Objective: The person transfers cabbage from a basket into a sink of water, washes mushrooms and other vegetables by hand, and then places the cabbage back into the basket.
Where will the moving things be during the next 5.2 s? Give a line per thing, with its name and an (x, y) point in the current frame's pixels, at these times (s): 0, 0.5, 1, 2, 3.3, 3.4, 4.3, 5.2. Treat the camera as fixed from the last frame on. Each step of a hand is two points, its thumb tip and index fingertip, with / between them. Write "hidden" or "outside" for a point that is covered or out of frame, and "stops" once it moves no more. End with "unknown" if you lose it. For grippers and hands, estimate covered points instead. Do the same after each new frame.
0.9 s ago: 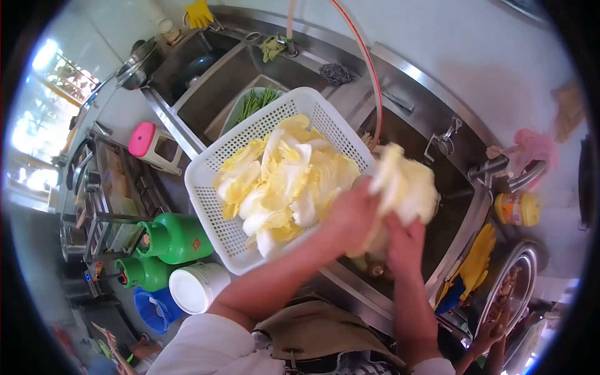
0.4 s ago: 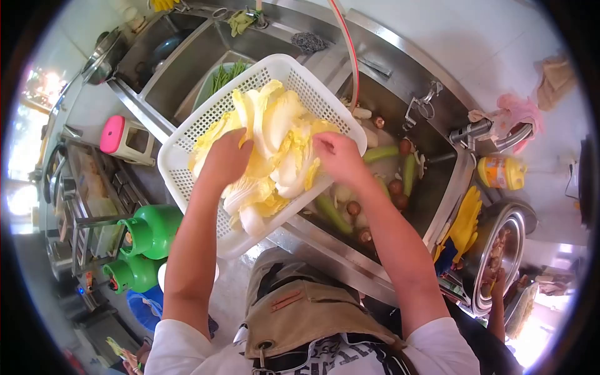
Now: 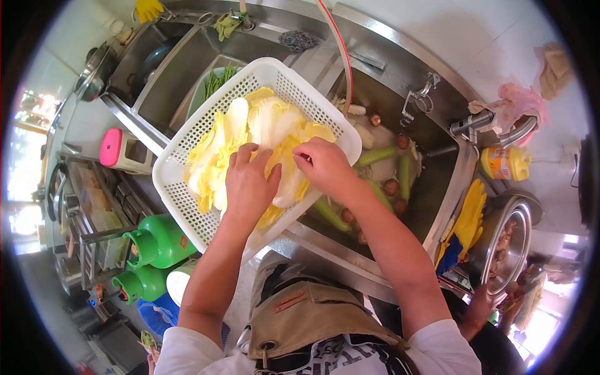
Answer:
handful of cabbage leaf scraps: hidden hidden hidden hidden hidden hidden (351, 209) (324, 197)
left hand: (275, 167)/(270, 153) (268, 168)/(264, 153) (267, 168)/(263, 154) (337, 229)/(330, 226) (349, 213)/(346, 213) (355, 214)/(351, 217) (350, 177)/(350, 189) (326, 177)/(325, 179)
right hand: (300, 159)/(299, 156) (290, 148)/(294, 147) (335, 121)/(334, 126) (412, 156)/(416, 155) (379, 178)/(380, 181) (361, 197)/(362, 199) (409, 153)/(415, 150) (358, 218)/(357, 218)

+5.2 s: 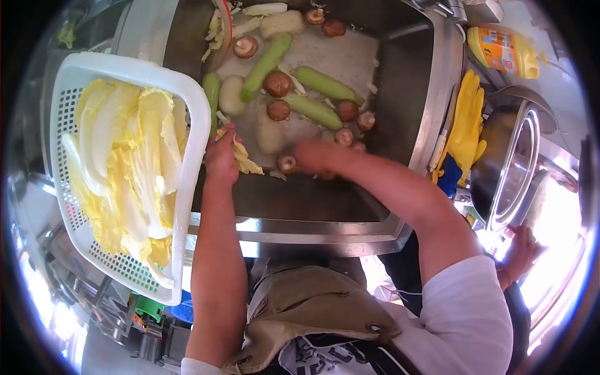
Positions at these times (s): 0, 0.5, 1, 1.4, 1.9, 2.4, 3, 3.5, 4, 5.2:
handful of cabbage leaf scraps: (241, 157) (231, 179) (239, 178) (272, 170) (275, 155) (264, 150) (249, 143) (271, 128) (292, 114) (252, 149)
left hand: (230, 129)/(233, 130) (217, 154)/(209, 153) (235, 158)/(227, 155) (283, 138)/(276, 145) (279, 125)/(279, 130) (256, 109)/(274, 116) (250, 122)/(248, 121) (293, 132)/(292, 126) (288, 111)/(291, 117) (260, 131)/(259, 135)
right hand: (303, 159)/(303, 157) (328, 175)/(328, 174) (299, 145)/(304, 146) (298, 122)/(299, 127) (311, 107)/(312, 111) (268, 112)/(269, 112) (303, 59)/(309, 54) (305, 142)/(305, 133) (294, 106)/(293, 112) (283, 73)/(285, 66)

